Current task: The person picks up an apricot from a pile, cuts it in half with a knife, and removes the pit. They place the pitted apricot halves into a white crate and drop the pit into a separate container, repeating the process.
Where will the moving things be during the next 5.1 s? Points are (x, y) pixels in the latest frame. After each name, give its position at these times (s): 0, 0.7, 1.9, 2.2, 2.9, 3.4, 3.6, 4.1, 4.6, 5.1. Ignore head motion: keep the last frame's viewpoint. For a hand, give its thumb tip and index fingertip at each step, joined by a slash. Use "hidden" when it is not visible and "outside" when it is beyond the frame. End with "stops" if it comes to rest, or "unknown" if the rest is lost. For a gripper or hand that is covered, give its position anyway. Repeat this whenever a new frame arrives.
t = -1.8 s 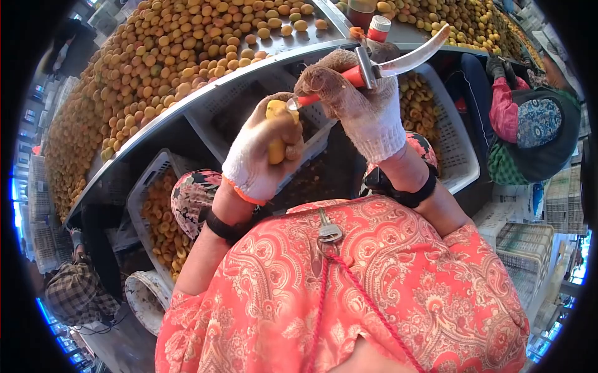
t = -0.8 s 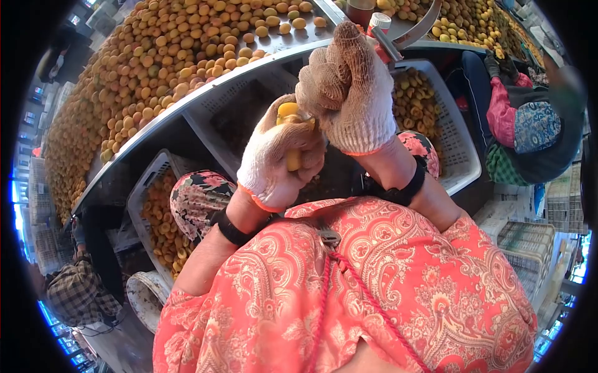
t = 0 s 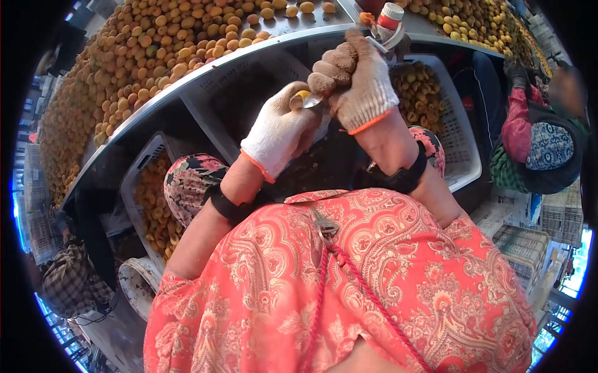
red-handled curved pitting knife: (374, 48) (269, 108) (272, 91) (277, 97) (320, 60) (322, 50) (320, 50) (317, 48) (317, 45) (326, 41)
yellow apricot: (304, 100) (257, 167) (134, 144) hidden hidden hidden hidden hidden hidden hidden
yellow-orange apricot: (329, 7) (329, 7) (329, 7) (329, 7) (329, 7) outside outside (301, 19) (301, 19) outside
left hand: (318, 116)/(316, 99) (277, 135)/(284, 135) (138, 144)/(139, 140) (121, 97)/(121, 91) (289, 12)/(300, 8) (326, 8)/(318, 1) (296, 10)/(286, 10) outside outside outside
right hand: (347, 29)/(357, 59) (279, 131)/(265, 111) (277, 110)/(278, 99) (284, 112)/(285, 104) (323, 69)/(323, 67) (326, 61)/(324, 58) (325, 59)/(322, 58) (321, 59)/(317, 56) (319, 53)/(318, 55) (321, 48)/(320, 54)

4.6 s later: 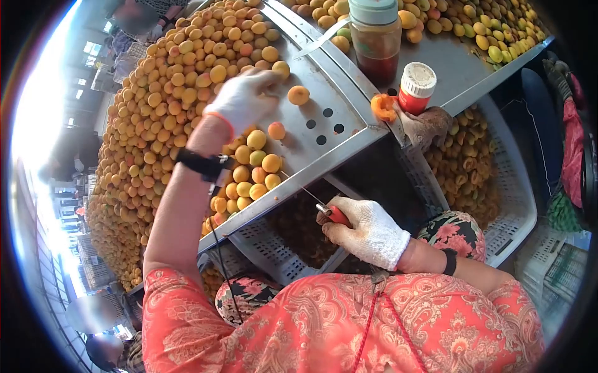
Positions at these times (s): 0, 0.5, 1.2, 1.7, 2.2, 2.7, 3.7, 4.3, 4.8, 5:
red-handled curved pitting knife: (323, 208) (333, 208) (283, 356) (274, 367) (276, 361) (271, 336) hidden outside outside outside
yellow-orange apricot: (298, 95) (231, 132) (245, 365) outside outside (245, 356) (263, 321) hidden hidden hidden
red-blushed apricot: (277, 131) (278, 151) stops
left hand: (269, 99)/(277, 79) (233, 153)/(247, 113) (259, 371)/(240, 345) outside/(239, 363) outside/(242, 362) (231, 356)/(232, 336) (241, 317)/(268, 309) outside/(284, 354) (255, 340)/(286, 326) (255, 351)/(289, 324)
right hand: (328, 229)/(329, 221) (327, 231)/(329, 228) (287, 365)/(294, 356) outside/(285, 365) (277, 372)/(270, 353) (283, 346)/(287, 338) (286, 329)/(295, 318) outside/(282, 372) outside outside

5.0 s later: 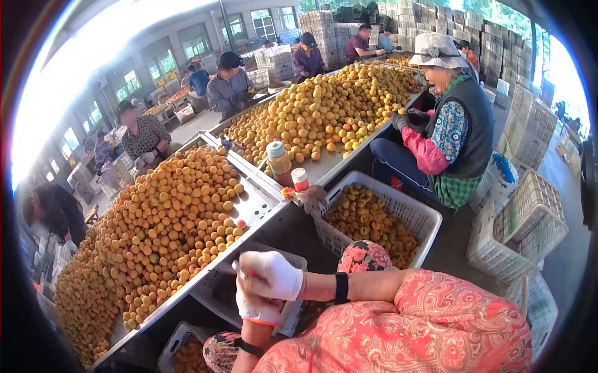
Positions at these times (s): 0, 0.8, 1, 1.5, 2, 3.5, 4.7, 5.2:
red-handled curved pitting knife: (237, 269) (240, 265) (252, 252) (279, 226) (280, 226) (282, 224) (282, 236) (268, 246)
yellow-orange apricot: hidden (249, 288) (246, 290) (263, 290) (265, 284) (252, 283) hidden hidden
red-blushed apricot: (241, 225) (241, 225) (241, 225) (241, 225) (241, 225) (241, 225) (244, 221) (258, 252)
left hand: (234, 268)/(254, 261) (226, 276)/(242, 277) (228, 279)/(243, 270) (253, 277)/(260, 267) (264, 275)/(264, 266) (247, 264)/(253, 271) (241, 223)/(245, 220) (255, 253)/(253, 241)
right hand: (243, 278)/(247, 273) (240, 283)/(242, 265) (245, 262)/(245, 263) (263, 224)/(263, 239) (259, 228)/(264, 242) (265, 230)/(271, 236) (278, 246)/(280, 246) (267, 257)/(269, 256)

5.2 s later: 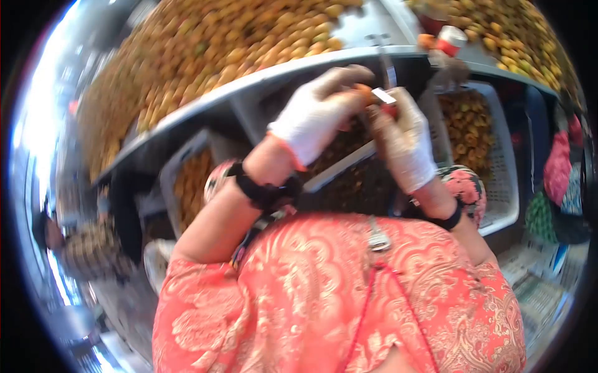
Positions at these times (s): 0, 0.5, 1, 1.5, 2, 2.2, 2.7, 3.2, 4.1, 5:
red-handled curved pitting knife: (385, 95) (302, 177) (297, 169) (305, 188) (319, 192) (320, 174) (333, 152) (327, 138) (376, 109) (341, 121)
red-blushed apricot: (362, 94) (243, 181) (228, 176) (226, 210) (249, 241) (263, 189) (295, 146) (309, 125) hidden (319, 180)
left hand: (358, 92)/(362, 72) (273, 178)/(272, 137) (265, 174)/(258, 127) (275, 183)/(261, 136) (271, 197)/(266, 142) (252, 154)/(292, 126) (274, 126)/(311, 112) (291, 108)/(320, 108) (344, 158)/(340, 104) (301, 119)/(325, 115)
right hand: (372, 111)/(374, 109) (298, 193)/(306, 187) (300, 192)/(312, 189) (298, 214)/(317, 202) (309, 211)/(328, 198) (314, 187)/(322, 165) (319, 172)/(327, 153) (328, 158)/(330, 134) (354, 117)/(341, 110) (336, 126)/(334, 127)

